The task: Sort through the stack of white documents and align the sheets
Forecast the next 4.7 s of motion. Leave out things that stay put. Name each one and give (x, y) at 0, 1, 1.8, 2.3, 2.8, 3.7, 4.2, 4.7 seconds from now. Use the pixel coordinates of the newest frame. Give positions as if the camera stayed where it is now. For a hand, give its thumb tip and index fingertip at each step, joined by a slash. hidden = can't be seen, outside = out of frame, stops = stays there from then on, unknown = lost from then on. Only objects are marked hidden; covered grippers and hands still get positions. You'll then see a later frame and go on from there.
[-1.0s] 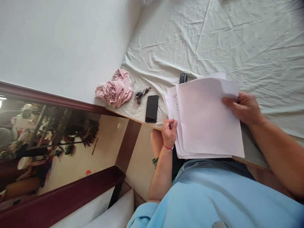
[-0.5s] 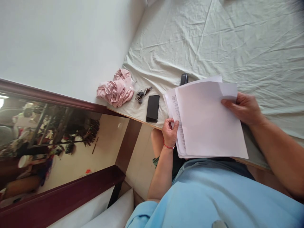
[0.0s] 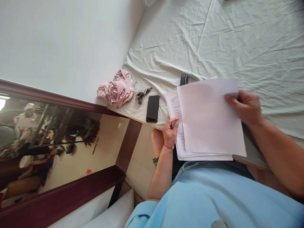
stack of white documents: (206, 119) (209, 115) (207, 117) (204, 125) (203, 127) (208, 140) (212, 143) (211, 143)
left hand: (178, 121)/(178, 119) (178, 122)/(171, 113) (176, 121)/(171, 114) (175, 119)/(176, 117) (181, 126)/(178, 124) (189, 122)/(190, 119) (197, 122)/(190, 125) (196, 121)/(189, 127)
right hand: (223, 98)/(226, 99) (233, 92)/(234, 88) (226, 98)/(228, 91) (217, 104)/(219, 98) unknown

